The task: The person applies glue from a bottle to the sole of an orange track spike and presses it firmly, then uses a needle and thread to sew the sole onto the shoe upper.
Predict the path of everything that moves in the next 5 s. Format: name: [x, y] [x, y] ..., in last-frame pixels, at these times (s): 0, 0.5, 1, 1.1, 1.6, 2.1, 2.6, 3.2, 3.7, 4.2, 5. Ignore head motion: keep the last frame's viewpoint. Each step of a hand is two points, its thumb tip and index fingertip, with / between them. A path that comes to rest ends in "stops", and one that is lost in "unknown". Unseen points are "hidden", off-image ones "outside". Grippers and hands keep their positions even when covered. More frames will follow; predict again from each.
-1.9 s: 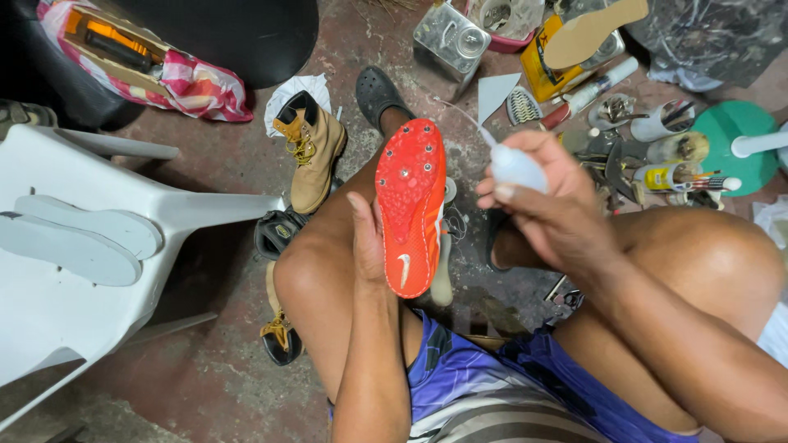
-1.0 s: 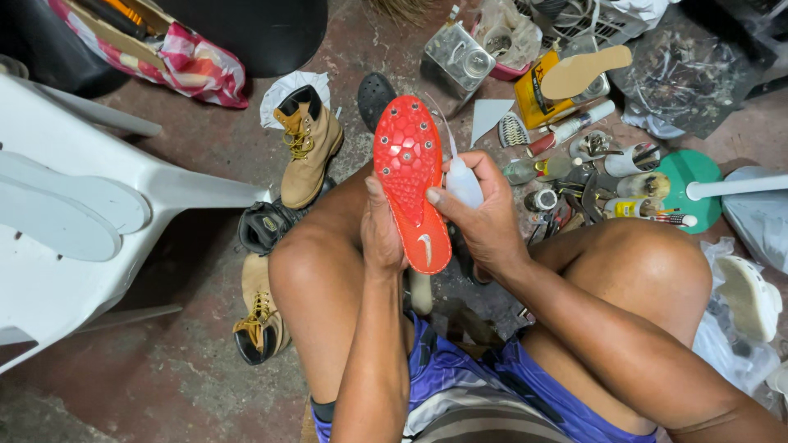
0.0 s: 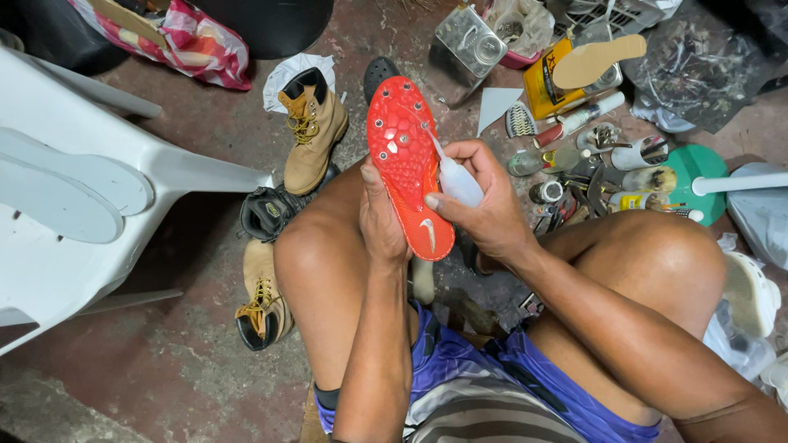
orange track spike shoe: [408, 169] [409, 164] [408, 159] [408, 169] [387, 152] [412, 141] [413, 145] [412, 143] [426, 135] [409, 149] [426, 187]
white glue bottle with thin nozzle: [461, 182] [458, 186] [455, 181] [458, 188] [470, 190] [495, 182] [493, 188] [493, 185] [498, 172] [503, 166] [721, 156]
left hand: [361, 171]/[399, 142] [366, 168]/[400, 145] [369, 166]/[400, 144] [360, 171]/[396, 142] [357, 174]/[376, 137] [410, 189]/[406, 153] [417, 189]/[410, 155] [412, 196]/[413, 149] [424, 186]/[430, 166] [424, 181]/[413, 147] [435, 206]/[399, 161]
right hand: [429, 200]/[443, 160] [424, 209]/[439, 164] [422, 207]/[440, 159] [429, 198]/[443, 159] [439, 207]/[450, 188] [450, 210]/[480, 173] [448, 215]/[484, 176] [450, 212]/[477, 172] [464, 187]/[478, 167] [485, 160]/[478, 158] outside/[742, 126]

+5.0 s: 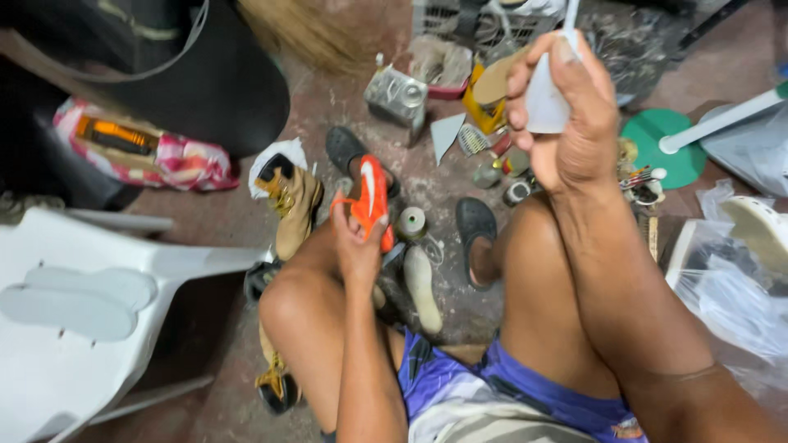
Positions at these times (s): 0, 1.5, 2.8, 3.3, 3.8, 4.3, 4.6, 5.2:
orange track spike shoe: [372, 203] [389, 202] [421, 199] [456, 211] [476, 228] [483, 227] stops
white glue bottle with thin nozzle: [549, 94] [429, 172] stops
small thin metal needle tool: hidden hidden hidden [590, 259] [455, 257] hidden hidden hidden
left hand: [384, 216]/[342, 189] [381, 210]/[361, 191] [372, 212]/[389, 191] [402, 241]/[411, 208] [424, 249]/[430, 224] [435, 244]/[434, 222] stops
right hand: [567, 48]/[542, 66] [438, 180]/[447, 160] [552, 296]/[545, 287] [608, 251]/[607, 238] [464, 263]/[465, 252] [461, 259]/[464, 255] [465, 257]/[472, 257] [462, 237]/[461, 228]

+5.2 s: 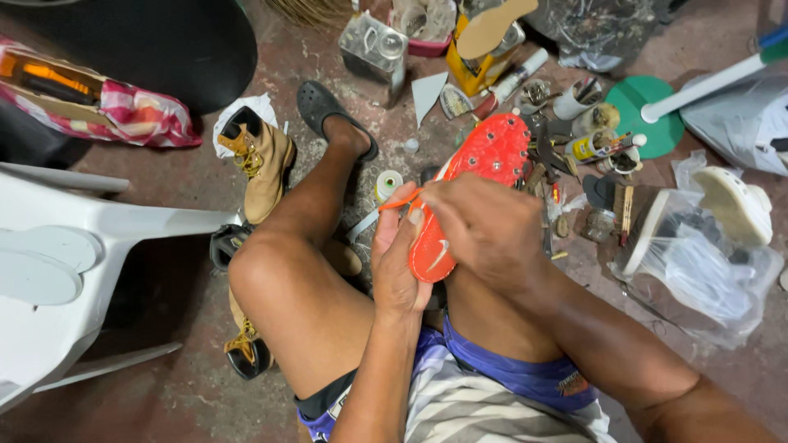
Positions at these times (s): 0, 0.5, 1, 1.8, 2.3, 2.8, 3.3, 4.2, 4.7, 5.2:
orange track spike shoe: [468, 193] [467, 197] [458, 212] [448, 213] [454, 211] [457, 214] [462, 213] [465, 211] stops
small thin metal needle tool: hidden hidden [494, 190] hidden hidden [459, 232] [467, 233] [463, 230] [461, 228] [451, 217]
left hand: [415, 213]/[413, 185] [410, 212]/[412, 186] [396, 219]/[410, 197] [391, 216]/[403, 200] [389, 218]/[403, 203] [394, 222]/[407, 209] [398, 223]/[411, 209] [404, 224]/[417, 208] [398, 222]/[413, 206] [404, 222]/[415, 205]
right hand: [442, 202]/[442, 192] [455, 219]/[456, 211] [503, 201]/[502, 190] [485, 241]/[459, 222] [493, 238]/[491, 231] [476, 248]/[468, 237] [490, 255]/[483, 242] [479, 254]/[476, 247] [471, 234]/[475, 228] [465, 230]/[465, 218]

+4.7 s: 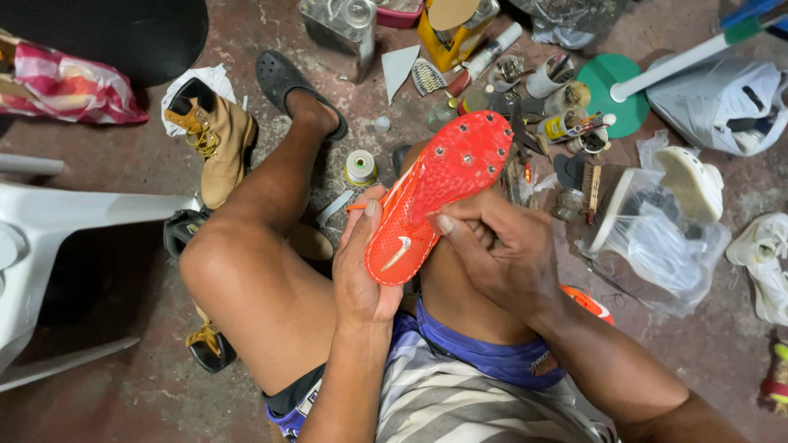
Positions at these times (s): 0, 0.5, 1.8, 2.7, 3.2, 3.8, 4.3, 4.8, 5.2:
orange track spike shoe: [436, 194] [437, 192] [444, 189] [456, 198] [456, 205] [461, 207] [451, 202] [394, 190] [405, 216]
small thin metal needle tool: [432, 215] [421, 204] hidden [451, 211] [470, 200] [478, 209] [451, 212] [552, 207] hidden
left hand: [366, 209]/[383, 193] [373, 210]/[384, 192] [379, 204]/[389, 186] [397, 220]/[400, 198] [417, 234]/[410, 214] [423, 237]/[414, 216] [396, 230]/[395, 206] [316, 228]/[339, 201] [333, 280]/[336, 235]
right hand: [443, 222]/[447, 215] [437, 218]/[437, 205] [424, 234]/[421, 221] [464, 208]/[467, 202] [481, 195]/[486, 195] [480, 198]/[485, 195] [463, 217]/[468, 214] [544, 216]/[552, 202] [442, 240]/[438, 238]

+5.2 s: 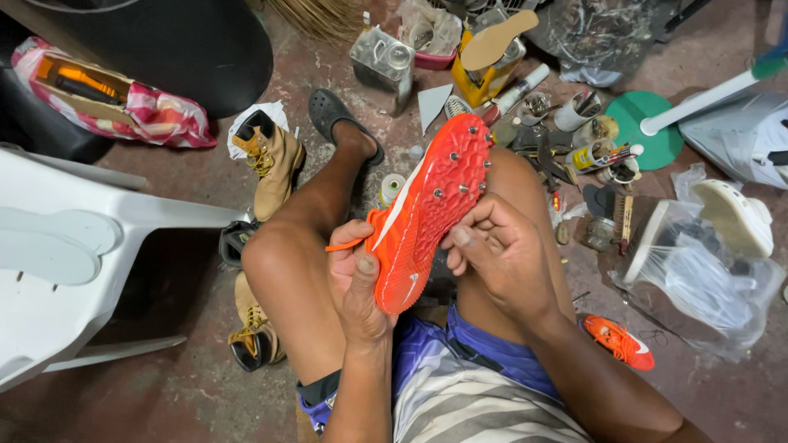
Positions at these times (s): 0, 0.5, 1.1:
left hand: [363, 263]/[366, 229] [369, 264]/[368, 233] [419, 268]/[410, 244]
right hand: [460, 235]/[457, 235] [450, 237]/[450, 231] [454, 267]/[437, 215]

